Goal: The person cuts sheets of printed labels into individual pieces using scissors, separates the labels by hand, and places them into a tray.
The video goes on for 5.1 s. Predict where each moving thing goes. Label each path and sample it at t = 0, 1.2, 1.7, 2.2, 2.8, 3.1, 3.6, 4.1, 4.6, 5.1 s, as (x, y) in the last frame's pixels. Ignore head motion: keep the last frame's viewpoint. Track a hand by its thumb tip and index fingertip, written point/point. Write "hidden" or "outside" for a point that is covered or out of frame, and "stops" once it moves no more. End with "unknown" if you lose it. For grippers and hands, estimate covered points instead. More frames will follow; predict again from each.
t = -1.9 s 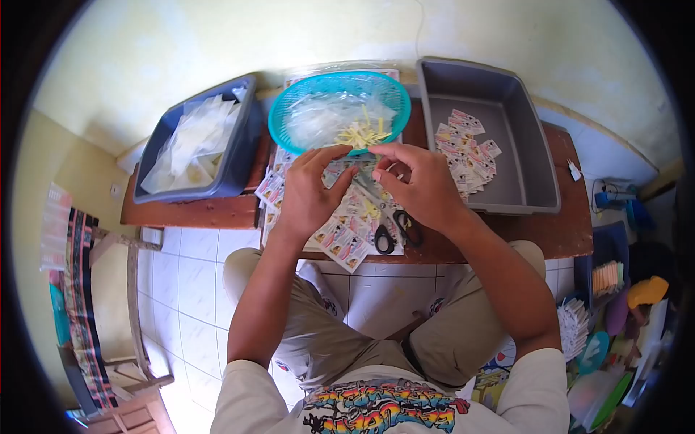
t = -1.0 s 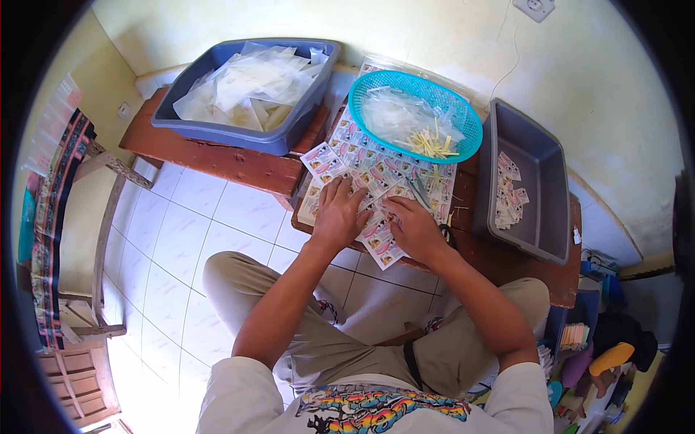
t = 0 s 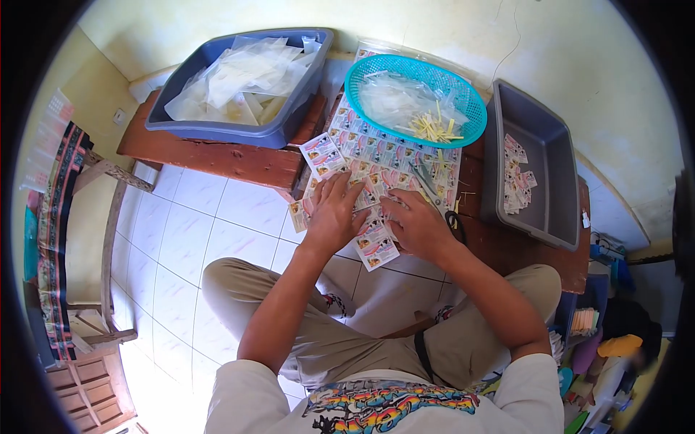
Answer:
black-handled scissors: (438, 203) (438, 199) (429, 218) (419, 235) stops
strip of printed labels: (350, 196) (370, 199) (363, 199) (365, 197) (366, 202) (366, 205) (366, 205) (365, 206) (365, 206) (356, 209)
left hand: (364, 213)/(362, 184) (382, 215)/(382, 190) (382, 209)/(377, 182) (380, 207)/(376, 176) (388, 214)/(381, 182) stops
right hand: (393, 220)/(385, 200) (438, 233)/(440, 200) (424, 256)/(435, 209) (410, 263)/(414, 216) (407, 254)/(410, 211) stops

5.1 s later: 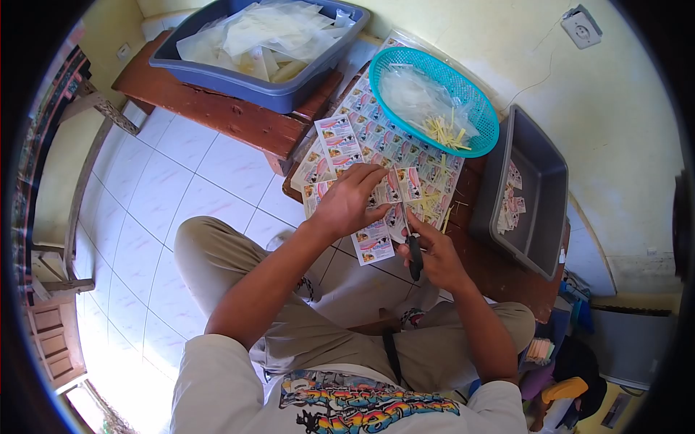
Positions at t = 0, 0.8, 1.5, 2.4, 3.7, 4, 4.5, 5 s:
black-handled scissors: (407, 230) (408, 230) (409, 217) (407, 210) (417, 220) stops
single printed label: (409, 183) hidden hidden hidden (426, 178) (427, 179) (455, 175) (478, 196)
strip of printed labels: (353, 194) (352, 195) (347, 190) (341, 184) stops
left hand: (384, 206)/(385, 169) (384, 206)/(385, 170) (381, 195)/(381, 163) (387, 189)/(390, 157) (411, 189)/(414, 175) (415, 193)/(420, 170) (440, 187)/(447, 163) (463, 194)/(470, 176)
right hand: (399, 249)/(405, 209) (399, 250)/(405, 211) (402, 251)/(411, 206) (411, 245)/(411, 207) (424, 193)/(431, 177) (428, 189)/(434, 176) (453, 189)/(450, 180) (475, 209)/(475, 198)

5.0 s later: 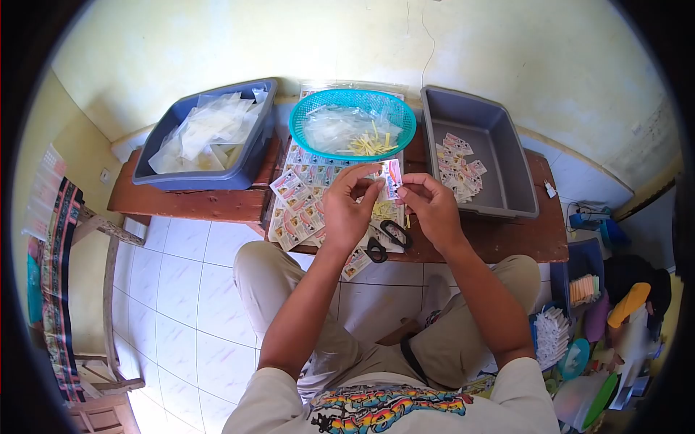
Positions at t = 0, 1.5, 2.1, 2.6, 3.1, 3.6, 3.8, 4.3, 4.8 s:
black-handled scissors: (376, 225) (370, 220) (388, 208) stops
single printed label: (390, 179) (353, 183) (348, 171) (362, 171) stops
left hand: (381, 184)/(378, 168) (350, 191)/(344, 177) (347, 181)/(339, 168) (361, 184)/(352, 168) stops
right hand: (399, 190)/(398, 182) (384, 241)/(374, 214) (380, 240)/(384, 192) (384, 236)/(384, 193) (382, 231)/(383, 189) (381, 237)/(384, 191) stops

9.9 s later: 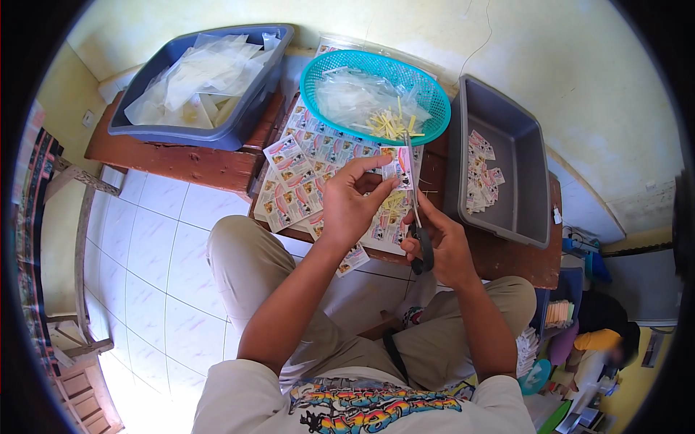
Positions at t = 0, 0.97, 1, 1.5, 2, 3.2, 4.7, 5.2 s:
single printed label: (397, 168) (400, 173) (400, 173) (401, 173) hidden (397, 172) (418, 186) (417, 179)
right hand: (398, 245)/(411, 192) (401, 243)/(415, 187) (401, 243)/(415, 188) (400, 241)/(416, 186) (400, 241)/(416, 187) (400, 246)/(416, 197) (427, 190)/(424, 174) (426, 184)/(424, 168)

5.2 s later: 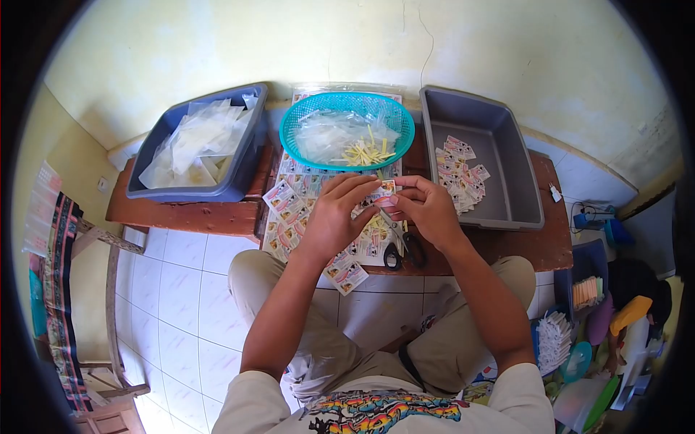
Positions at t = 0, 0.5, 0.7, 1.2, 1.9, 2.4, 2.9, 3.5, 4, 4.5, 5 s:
single printed label: (384, 194) (364, 197) (363, 200) (362, 205) (356, 195) (361, 187) (365, 190) stops
left hand: (374, 209)/(379, 182) (359, 210)/(359, 191) (357, 213)/(356, 197) (359, 217)/(357, 203) (353, 209)/(350, 195) (356, 204)/(357, 189) (358, 207)/(360, 192) stops
right hand: (393, 196)/(392, 183) (389, 236)/(392, 210) (395, 247)/(397, 219) (398, 253)/(396, 220) (397, 260)/(397, 214) (390, 262)/(391, 207) (387, 256)/(386, 202) stops

